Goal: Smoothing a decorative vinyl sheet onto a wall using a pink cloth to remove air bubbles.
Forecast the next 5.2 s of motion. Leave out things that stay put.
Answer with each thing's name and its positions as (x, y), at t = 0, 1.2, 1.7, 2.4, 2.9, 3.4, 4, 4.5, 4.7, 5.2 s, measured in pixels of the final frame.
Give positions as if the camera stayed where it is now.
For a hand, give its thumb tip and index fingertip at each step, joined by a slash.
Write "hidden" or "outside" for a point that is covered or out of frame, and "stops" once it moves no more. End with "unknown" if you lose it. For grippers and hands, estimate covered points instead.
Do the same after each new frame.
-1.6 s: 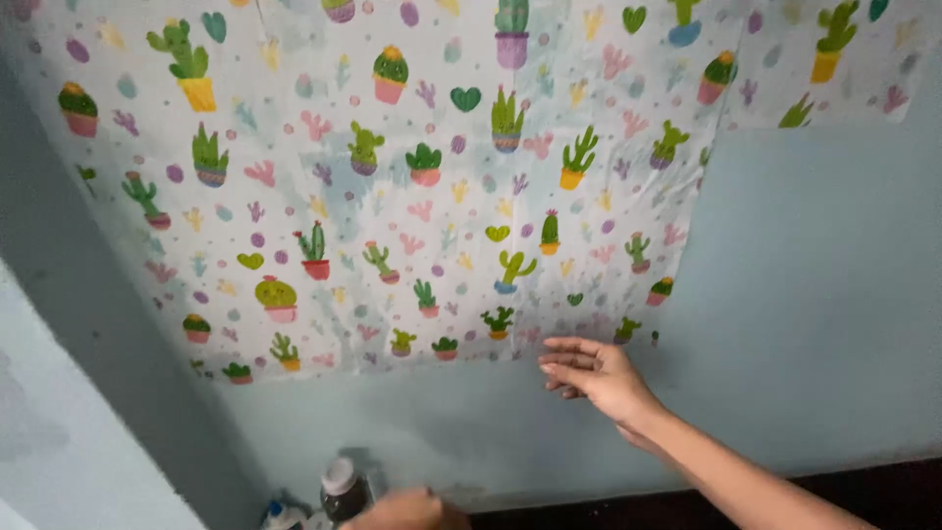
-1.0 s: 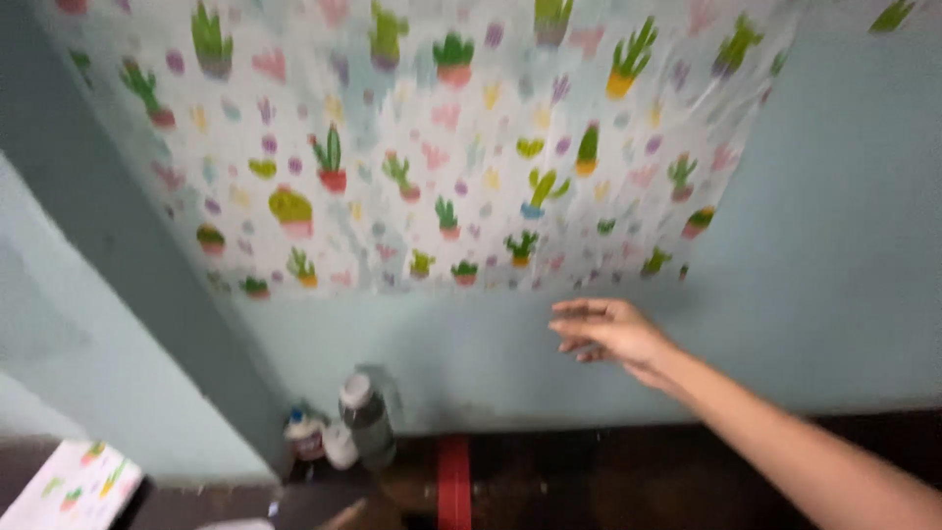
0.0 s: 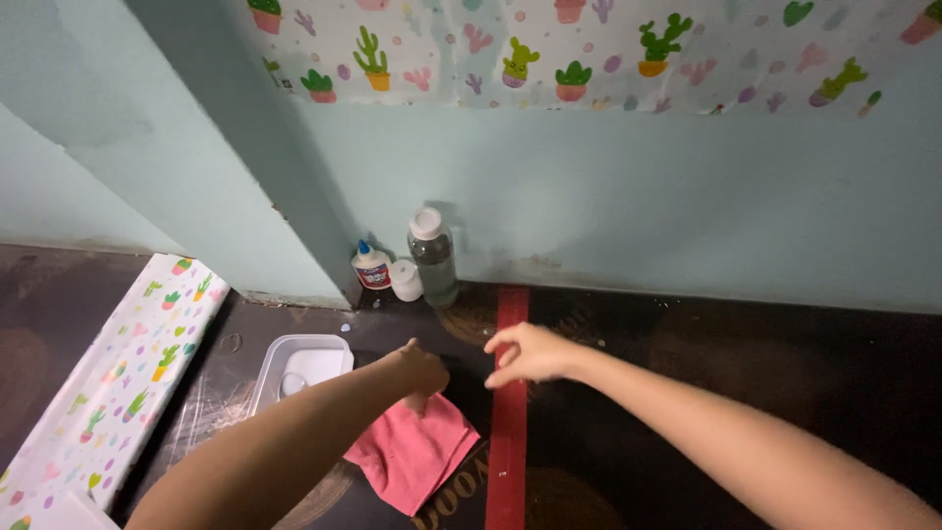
pink cloth: (414, 450) (590, 258) (656, 261) (699, 251) (738, 223) (695, 172) outside outside outside outside
left hand: (424, 417)/(439, 392) (586, 233)/(571, 239) (621, 236)/(605, 241) (658, 216)/(635, 234) (634, 136)/(640, 151) (700, 92)/(617, 127) outside/(748, 35) outside outside outside
right hand: (487, 383)/(486, 349) (602, 228)/(594, 229) (673, 228)/(669, 231) (744, 212)/(736, 218) (767, 216)/(737, 174) (744, 109)/(738, 128) outside outside outside outside

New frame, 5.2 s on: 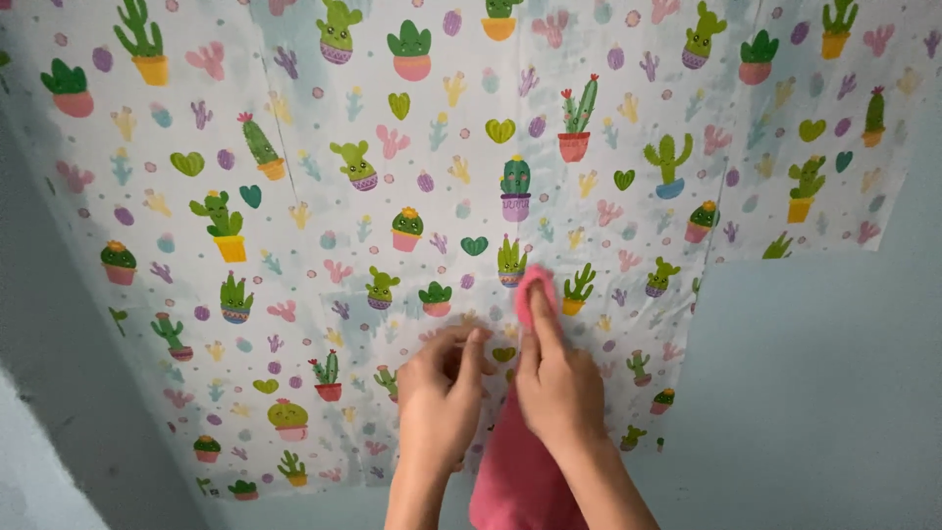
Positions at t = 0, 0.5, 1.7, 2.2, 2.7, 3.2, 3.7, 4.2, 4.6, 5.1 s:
pink cloth: (518, 449) (515, 435) (625, 422) (656, 420) (579, 444) (660, 430) (622, 427) (611, 454) (585, 482) (604, 478)
left hand: (478, 335)/(493, 342) (477, 328)/(495, 336) (583, 358)/(531, 291) (567, 363)/(525, 302) (543, 362)/(522, 304) (540, 369)/(519, 306) stops
right hand: (526, 335)/(537, 281) (531, 330)/(537, 281) (662, 303)/(677, 264) (692, 307)/(712, 267) (573, 328)/(586, 282) (685, 318)/(692, 295) (629, 316)/(637, 280) (614, 337)/(624, 292) (586, 371)/(580, 321) (590, 357)/(607, 309)

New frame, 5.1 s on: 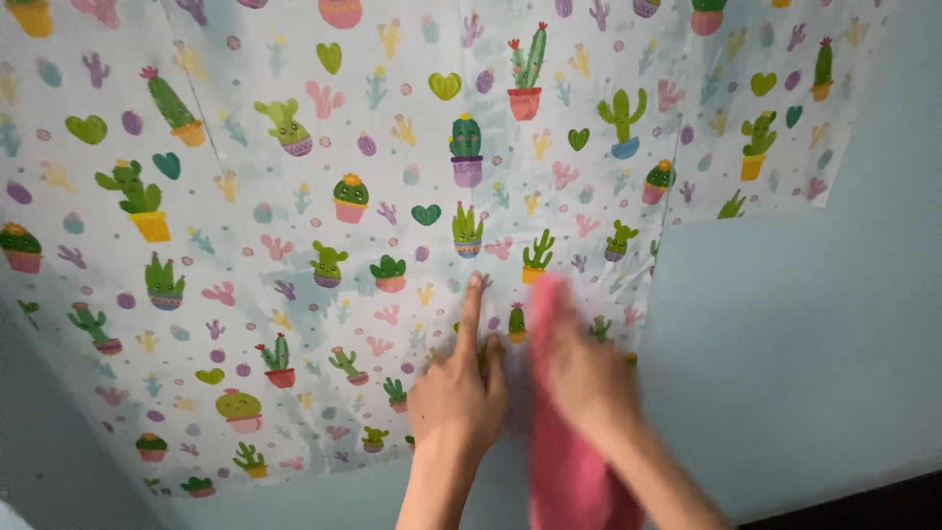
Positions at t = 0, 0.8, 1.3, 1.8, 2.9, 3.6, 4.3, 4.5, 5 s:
pink cloth: (565, 442) (538, 441) (545, 419) (539, 476) (554, 403) (537, 442) (608, 405) (650, 405) (649, 401)
left hand: (494, 338)/(474, 276) (450, 324)/(462, 324) (443, 322)/(451, 308) (448, 319)/(452, 314) (447, 324)/(450, 319) (447, 322)/(455, 322) (475, 328)/(481, 330) stops
right hand: (549, 323)/(565, 275) (532, 328)/(539, 269) (546, 301)/(549, 261) (513, 359)/(500, 310) (538, 280)/(564, 226) (530, 328)/(522, 273) (622, 289)/(634, 233) (643, 298)/(660, 234) (666, 295)/(686, 252)

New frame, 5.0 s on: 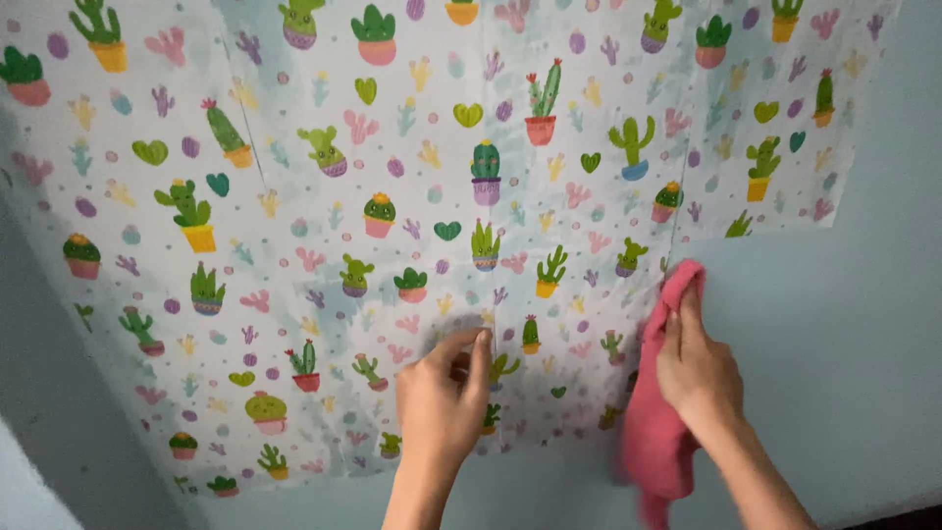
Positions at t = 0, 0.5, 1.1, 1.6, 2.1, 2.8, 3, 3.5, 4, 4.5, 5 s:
pink cloth: (655, 412) (627, 426) (630, 427) (619, 412) (656, 483) (674, 479) (668, 422) (677, 469) (618, 492) (592, 465) (605, 449)
left hand: (485, 339)/(493, 344) (502, 350)/(508, 344) (499, 350)/(507, 341) (505, 350)/(511, 342) (516, 352)/(522, 347) (523, 356)/(528, 354) (517, 358)/(524, 360) (526, 360)/(532, 358) (541, 368)/(543, 363) (526, 379)/(520, 385) (465, 343)/(472, 351)
right hand: (671, 310)/(690, 270) (627, 315)/(652, 271) (637, 325)/(652, 284) (642, 285)/(660, 242) (645, 382)/(651, 335) (662, 381)/(664, 334) (666, 315)/(677, 271) (670, 371)/(670, 323) (597, 389)/(579, 352) (584, 359)/(576, 314) (576, 342)/(562, 297)

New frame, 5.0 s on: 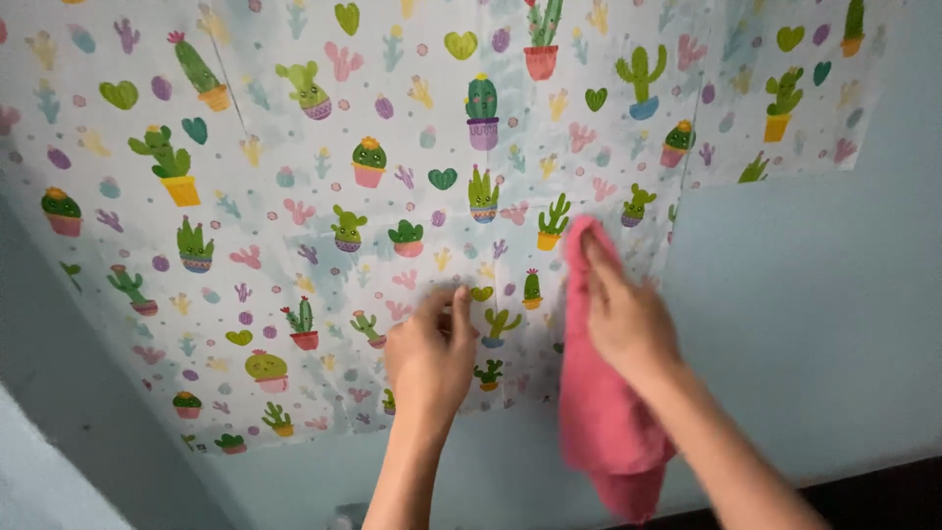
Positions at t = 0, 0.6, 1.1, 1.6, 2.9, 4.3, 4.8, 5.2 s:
pink cloth: (608, 400) (609, 433) (575, 484) (529, 405) (581, 503) (586, 446) (625, 506) (595, 456)
left hand: (464, 296)/(472, 304) (449, 296)/(463, 309) (450, 299)/(461, 331) (460, 306)/(468, 323) (470, 317)/(476, 328) (468, 319)/(469, 328) (480, 318)/(482, 325) (489, 325)/(491, 336)
right hand: (580, 295)/(565, 249) (580, 340)/(570, 295) (522, 411)/(516, 396) (526, 297)/(515, 252) (532, 425)/(518, 404) (573, 365)/(557, 350) (571, 404)/(562, 410) (574, 363)/(553, 334)

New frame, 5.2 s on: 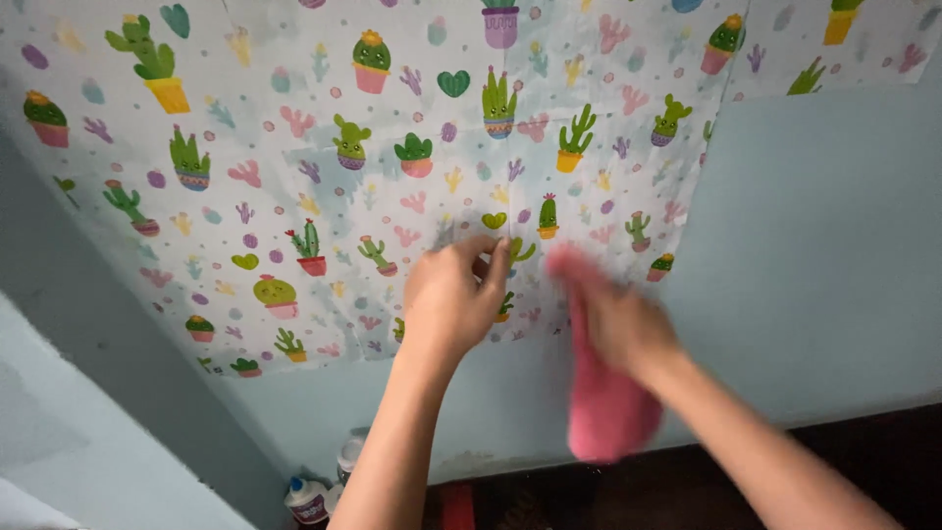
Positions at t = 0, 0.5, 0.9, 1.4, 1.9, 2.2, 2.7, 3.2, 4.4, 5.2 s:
pink cloth: (606, 383) (656, 448) (612, 385) (644, 400) (653, 463) (629, 327) (670, 455) (642, 418) (657, 453) (668, 466)
left hand: (503, 247)/(505, 261) (509, 246)/(508, 261) (516, 258)/(511, 263) (518, 248)/(516, 253) (527, 259)/(524, 260) (522, 253)/(518, 255) (530, 258)/(528, 260) (528, 264)/(525, 267) (555, 290)/(548, 292) (565, 288)/(548, 311)
right hand: (590, 292)/(569, 264) (610, 365)/(583, 331) (600, 299)/(589, 266) (620, 322)/(593, 290) (609, 380)/(582, 349) (633, 263)/(625, 211) (622, 383)/(584, 335) (615, 346)/(599, 319) (611, 373)/(604, 344) (612, 382)/(635, 339)

